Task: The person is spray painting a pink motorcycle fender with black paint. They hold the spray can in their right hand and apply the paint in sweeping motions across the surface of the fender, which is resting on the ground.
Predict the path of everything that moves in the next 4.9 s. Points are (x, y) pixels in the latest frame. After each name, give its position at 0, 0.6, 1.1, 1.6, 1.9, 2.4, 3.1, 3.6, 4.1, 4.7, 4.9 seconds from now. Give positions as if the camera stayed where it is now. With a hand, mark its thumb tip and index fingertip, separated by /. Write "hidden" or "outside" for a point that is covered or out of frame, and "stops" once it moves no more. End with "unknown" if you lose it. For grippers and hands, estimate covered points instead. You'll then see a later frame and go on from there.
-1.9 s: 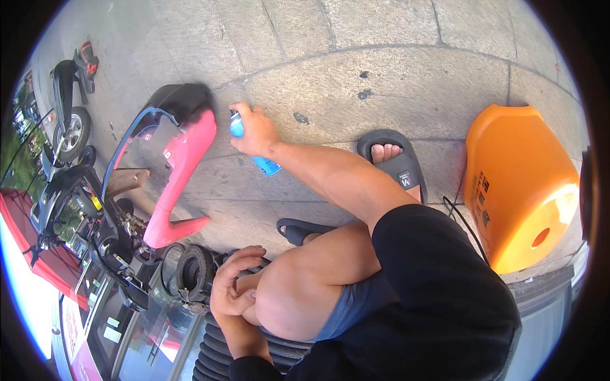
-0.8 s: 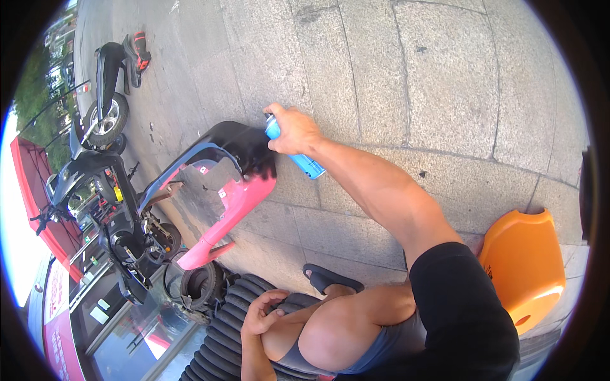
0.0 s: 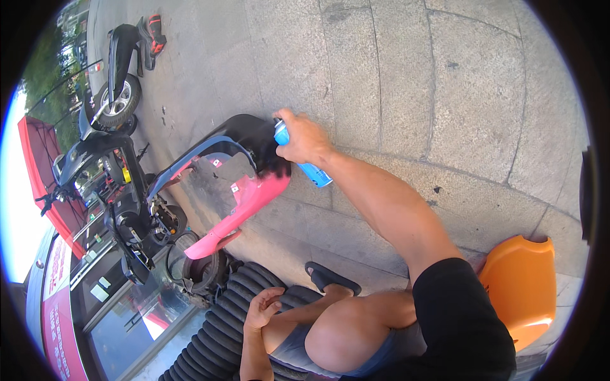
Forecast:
blue spray paint can: (301, 154) (320, 186) (328, 196) (330, 192) (324, 197) (314, 194) (320, 194) (316, 209) (324, 213) (314, 210) (314, 208)
left hand: (280, 305)/(280, 291) (279, 312)/(281, 297) (289, 340)/(296, 329) (306, 347)/(312, 343) (305, 345)/(311, 342) (309, 349)/(312, 347) (307, 349)/(312, 344) (294, 357)/(298, 351) (283, 358)/(287, 354) (291, 364)/(290, 358) (294, 366)/(289, 359)
right hand: (284, 151)/(277, 117) (302, 182)/(298, 147) (310, 191)/(310, 159) (314, 187)/(312, 155) (307, 191)/(306, 159) (297, 191)/(291, 162) (307, 191)/(294, 167) (304, 203)/(289, 181) (312, 205)/(308, 182) (303, 206)/(302, 182) (299, 204)/(298, 180)

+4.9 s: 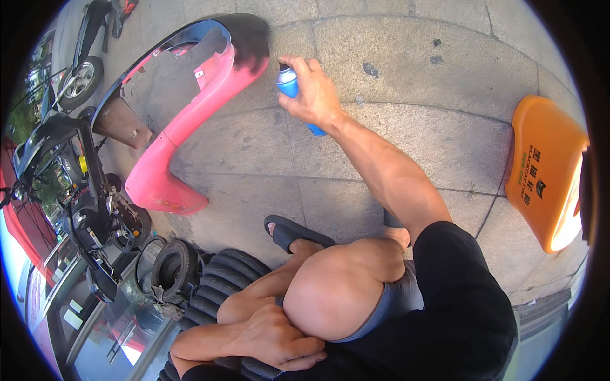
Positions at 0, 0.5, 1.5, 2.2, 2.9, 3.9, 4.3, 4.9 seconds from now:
blue spray paint can: (301, 100) (292, 110) (298, 99) (289, 90) (290, 110) (290, 116) (291, 104) (285, 123)
left hand: (323, 358)/(311, 348) (320, 377)/(311, 359) (316, 377)/(310, 358) (337, 362)/(330, 342) (340, 367)/(333, 347) (329, 372)/(321, 354) (326, 370)/(316, 354) (319, 369)/(310, 353)
right hand: (281, 99)/(278, 62) (278, 103)/(273, 65) (281, 91)/(286, 53) (275, 82)/(289, 49) (274, 100)/(287, 66) (273, 105)/(282, 70) (275, 95)/(287, 60) (270, 118)/(272, 81)

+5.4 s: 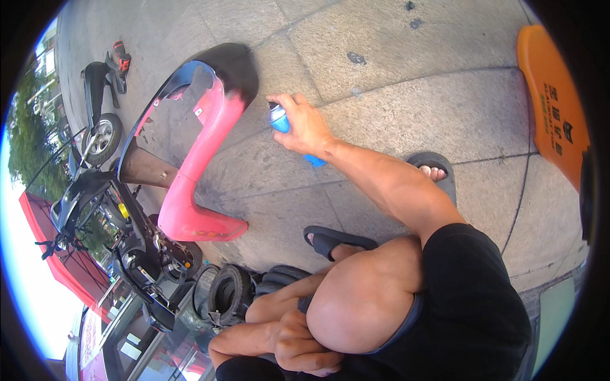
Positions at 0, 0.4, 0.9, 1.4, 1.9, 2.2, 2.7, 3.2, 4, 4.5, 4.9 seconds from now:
blue spray paint can: (295, 134) (295, 133) (291, 129) (301, 124) (297, 115) (291, 108) (279, 82) (281, 82) (282, 77) (264, 84) (259, 82)
left hand: (344, 369)/(336, 353) (335, 366)/(330, 350) (329, 355)/(323, 346) (332, 348)/(326, 341) (337, 356)/(343, 344) (340, 354)/(335, 342) (346, 352)/(335, 339) (349, 352)/(335, 336) (351, 350)/(338, 335) (356, 349)/(342, 336) (355, 351)/(344, 338)
right hand: (277, 135)/(269, 99) (277, 132)/(271, 95) (274, 125)/(262, 91) (286, 126)/(269, 96) (281, 113)/(266, 79) (276, 111)/(251, 82) (261, 88)/(228, 65) (263, 85)/(230, 63) (268, 84)/(235, 65) (253, 95)/(220, 78) (247, 91)/(212, 77)

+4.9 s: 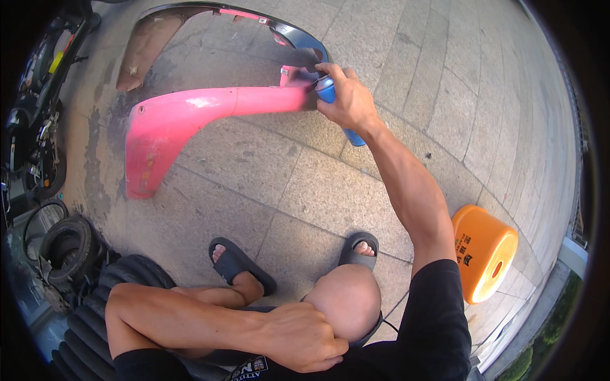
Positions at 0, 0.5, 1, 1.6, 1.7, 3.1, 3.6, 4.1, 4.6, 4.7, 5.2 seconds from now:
blue spray paint can: (339, 110) (343, 108) (342, 121) (352, 118) (351, 119) (338, 117) (338, 110) (350, 121) (344, 128) (352, 129) (323, 153)
right hand: (323, 103)/(318, 68) (328, 102)/(323, 66) (323, 116)/(319, 79) (333, 112)/(332, 75) (335, 111)/(334, 74) (320, 111)/(316, 74) (320, 103)/(319, 65) (334, 110)/(340, 73) (329, 119)/(329, 84) (335, 117)/(340, 82) (313, 143)/(320, 107)

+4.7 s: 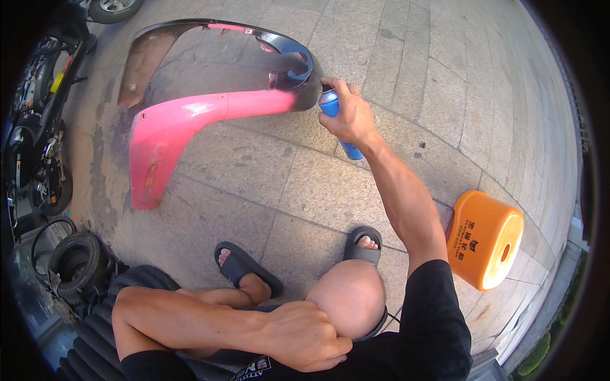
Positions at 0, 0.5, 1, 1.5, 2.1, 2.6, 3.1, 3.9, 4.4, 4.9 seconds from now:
blue spray paint can: (341, 124) (316, 150) (320, 145) (317, 145) (314, 147) (315, 156) (311, 158) (304, 156) (305, 146) (323, 143)
left hand: (340, 359)/(320, 347) (337, 361)/(314, 350) (335, 363)/(313, 351) (334, 364)/(317, 354) (333, 367)/(317, 356) stops
right hand: (324, 115)/(325, 81) (305, 141)/(309, 107) (307, 135)/(316, 102) (304, 135)/(312, 100) (302, 140)/(309, 105) (303, 151)/(310, 117) (297, 151)/(308, 119) (294, 149)/(304, 117) (292, 138)/(298, 103) (310, 131)/(323, 98)

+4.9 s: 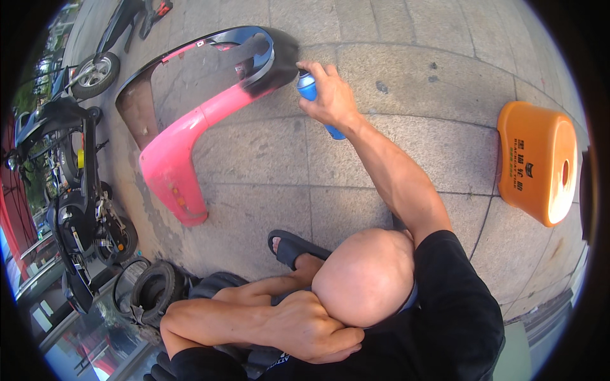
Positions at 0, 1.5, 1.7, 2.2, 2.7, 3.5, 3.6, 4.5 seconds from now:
blue spray paint can: (320, 106) (322, 100) (328, 103) (329, 98) (307, 132) (319, 121) (323, 117) (307, 124)
left hand: (356, 346)/(346, 336) (354, 348)/(356, 334) (351, 350)/(353, 337) (351, 348)/(352, 338) (355, 351)/(355, 336) (349, 346)/(351, 339) (348, 346)/(352, 338) (361, 352)/(366, 336)
right hand: (302, 99)/(298, 64) (306, 93)/(306, 58) (312, 96)/(313, 62) (313, 89)/(317, 55) (294, 130)/(288, 98) (304, 116)/(303, 84) (309, 111)/(309, 79) (294, 128)/(287, 96)

